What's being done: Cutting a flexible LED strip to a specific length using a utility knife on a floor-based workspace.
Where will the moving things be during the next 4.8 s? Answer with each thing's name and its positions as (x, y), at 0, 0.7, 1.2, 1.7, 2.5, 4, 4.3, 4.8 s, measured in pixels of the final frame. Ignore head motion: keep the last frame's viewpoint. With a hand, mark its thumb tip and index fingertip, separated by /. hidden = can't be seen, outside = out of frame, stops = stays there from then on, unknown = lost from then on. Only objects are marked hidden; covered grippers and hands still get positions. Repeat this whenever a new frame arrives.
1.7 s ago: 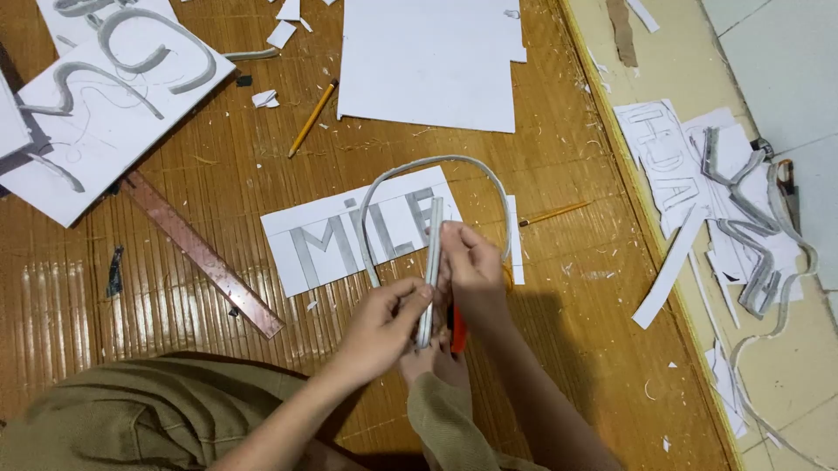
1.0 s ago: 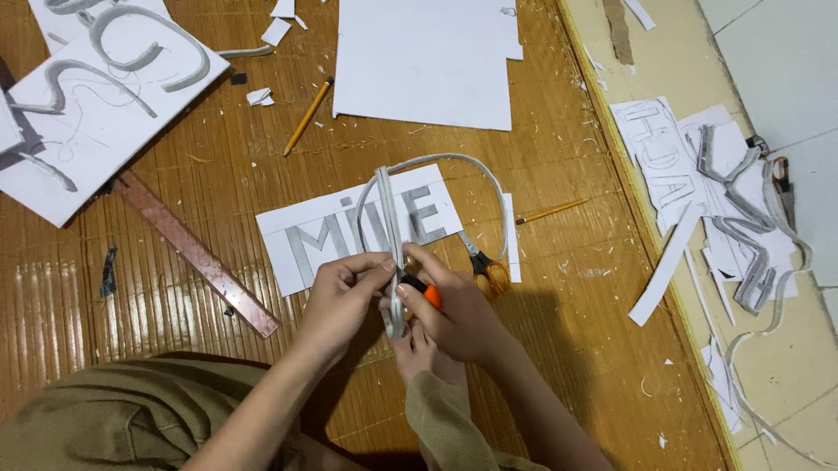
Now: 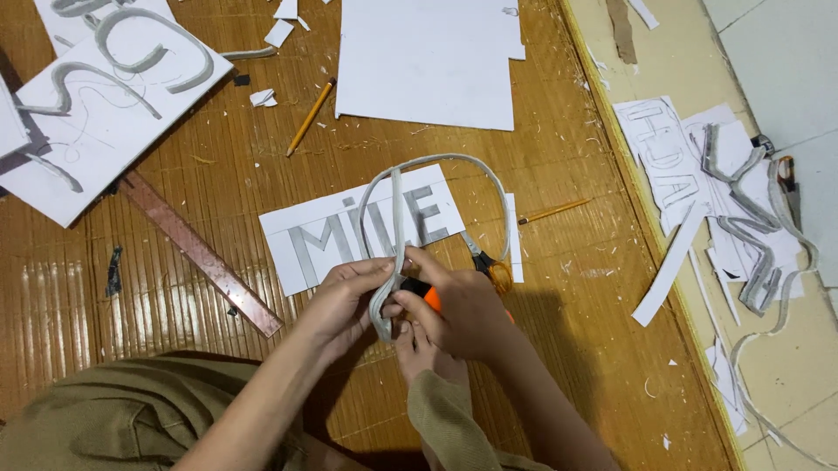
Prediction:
orange and black utility knife: (433, 298) (433, 298) (429, 298) (431, 300) (437, 289) (450, 290) stops
right hand: (405, 295)/(403, 254) (406, 298)/(399, 256) (403, 294)/(397, 260) (405, 296)/(396, 261) (410, 280)/(401, 259) (403, 292)/(438, 206) (402, 292)/(434, 212) (407, 290)/(430, 253)

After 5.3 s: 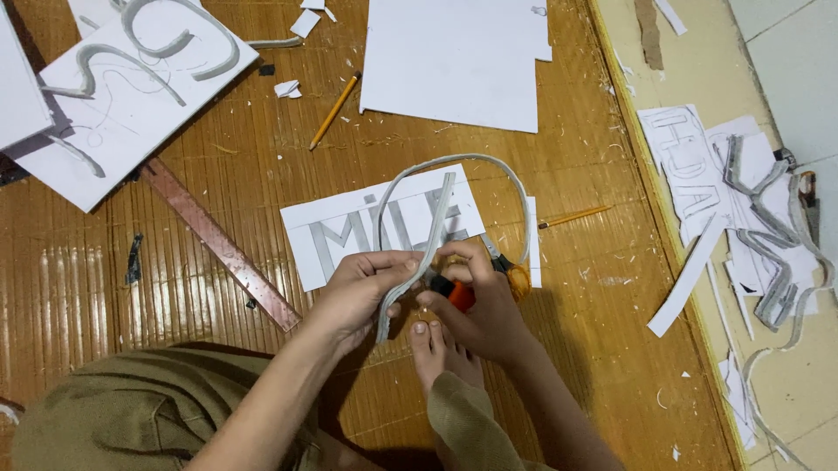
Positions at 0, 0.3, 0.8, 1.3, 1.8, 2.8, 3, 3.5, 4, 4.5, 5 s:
orange and black utility knife: (460, 296) (460, 286) (463, 286) (463, 282) (448, 282) (458, 281) (460, 280) (475, 277) (573, 299) (450, 275) (515, 242)
left hand: (414, 265)/(421, 261) (417, 270)/(423, 259) (415, 276)/(424, 270) (412, 275)/(421, 270) (412, 276)/(422, 270) (414, 273)/(421, 268) (415, 273)/(425, 267) (419, 271)/(429, 266) (403, 277)/(411, 272) (394, 273)/(407, 270) (398, 282)/(412, 277)
right hand: (421, 293)/(436, 254) (432, 275)/(439, 245) (428, 280)/(426, 251) (442, 275)/(424, 246) (425, 275)/(433, 238) (428, 270)/(435, 228) (429, 269)/(432, 235) (442, 263)/(455, 222) (602, 199)/(633, 161) (429, 266)/(437, 204) (491, 229)/(528, 177)

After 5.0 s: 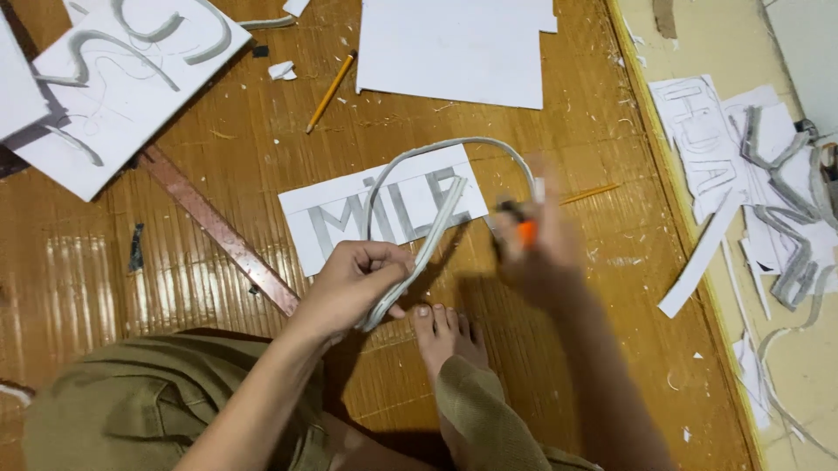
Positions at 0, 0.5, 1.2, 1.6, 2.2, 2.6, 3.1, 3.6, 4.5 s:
gray flexible LED strip: (424, 256) (422, 253) (422, 255) (421, 253) (427, 255) (420, 254) (424, 250) (443, 252) (422, 243)
orange and black utility knife: (525, 233) (458, 266) (464, 265) (513, 248) (478, 259) (497, 251) (502, 277) (484, 281) (493, 246)
left hand: (404, 275)/(419, 269) (402, 270)/(417, 264) (409, 267)/(418, 266) (408, 265)/(416, 264) (409, 267)/(420, 266) (403, 264)/(414, 262) (408, 251)/(424, 248) (441, 274)/(445, 256) (402, 248)/(415, 250)
right hand: (500, 219)/(539, 164) (432, 260)/(450, 192) (439, 264)/(454, 193) (483, 235)/(516, 166) (451, 245)/(474, 176) (464, 238)/(491, 162) (477, 222)/(492, 172) (460, 210)/(471, 226) (466, 223)/(483, 242)

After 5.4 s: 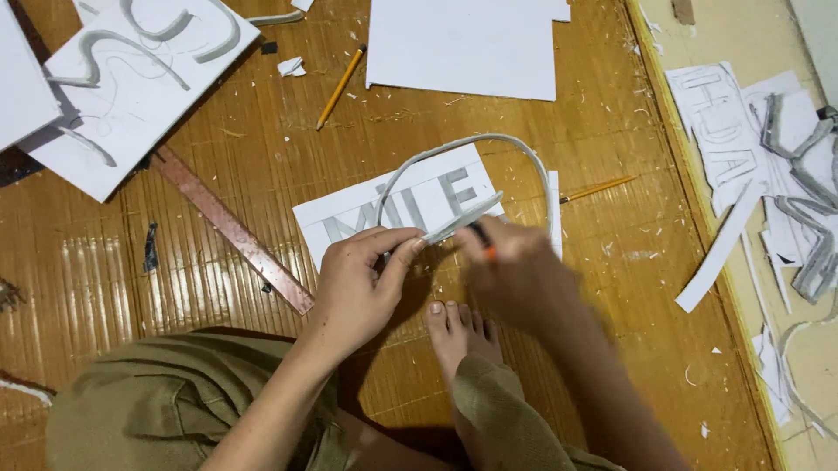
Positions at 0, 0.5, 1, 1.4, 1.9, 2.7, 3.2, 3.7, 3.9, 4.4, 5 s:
orange and black utility knife: (490, 251) (475, 255) (515, 235) (503, 235) (454, 272) (464, 276) (502, 244) (455, 282) (452, 276) (459, 266) (469, 254)
left hand: (411, 242)/(421, 243) (411, 244)/(419, 245) (408, 247)/(415, 245) (398, 245)/(421, 246) (411, 249)/(420, 224) (410, 256)/(425, 227) (412, 267)/(432, 238) (407, 263)/(429, 227) (408, 264)/(431, 231) (409, 263)/(428, 232) (395, 263)/(420, 237)
right hand: (458, 237)/(480, 250) (446, 241)/(468, 254) (510, 220)/(504, 202) (481, 220)/(479, 222) (423, 260)/(450, 277) (434, 258)/(455, 280) (470, 221)/(485, 240) (428, 276)/(450, 281) (431, 275)/(451, 276) (436, 262)/(458, 265) (443, 250)/(464, 268)

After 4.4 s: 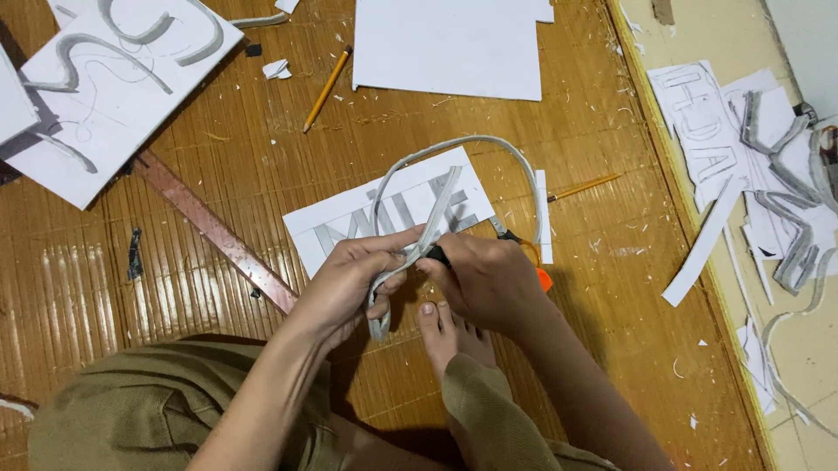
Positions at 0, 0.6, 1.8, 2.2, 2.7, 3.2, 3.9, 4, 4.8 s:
orange and black utility knife: (448, 263) (458, 251) (435, 267) (457, 238) (483, 217) (436, 263) (440, 260) (478, 225) (459, 234)
left hand: (398, 261)/(417, 229) (385, 261)/(409, 235) (386, 259)/(412, 232) (388, 266)/(413, 240) (392, 277)/(418, 253) (387, 270)/(413, 238) (387, 272)/(414, 240) (390, 278)/(417, 251) (387, 278)/(414, 253)
right hand: (425, 259)/(447, 262) (432, 247)/(453, 265) (411, 265)/(437, 271) (440, 241)/(458, 260) (470, 220)/(490, 232) (419, 264)/(446, 277) (423, 261)/(449, 278) (463, 229)/(482, 243) (449, 239)/(466, 256)

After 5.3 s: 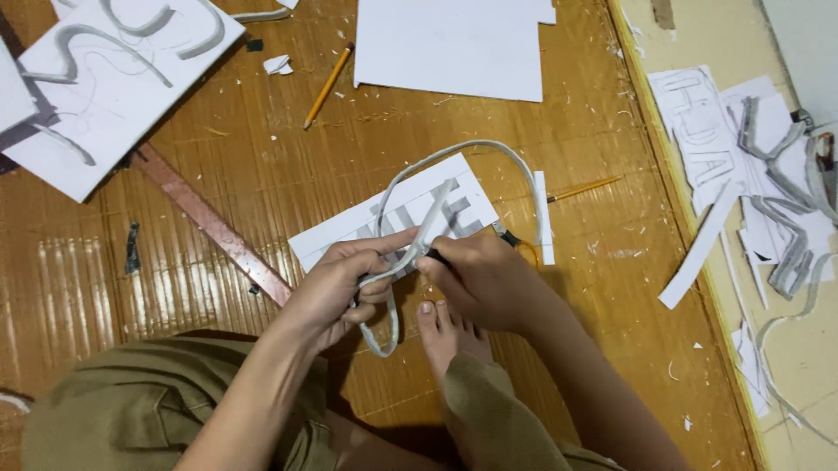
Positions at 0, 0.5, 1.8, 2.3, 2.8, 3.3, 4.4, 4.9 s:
orange and black utility knife: (439, 258) (522, 204) (483, 249) (474, 258) (471, 259) (468, 258) (475, 254) (474, 254)
right hand: (427, 255)/(455, 287) (503, 211)/(516, 226) (447, 240)/(459, 163) (432, 255)/(444, 175) (433, 249)/(449, 181) (429, 256)/(447, 176) (435, 250)/(444, 177) (435, 252)/(448, 179)

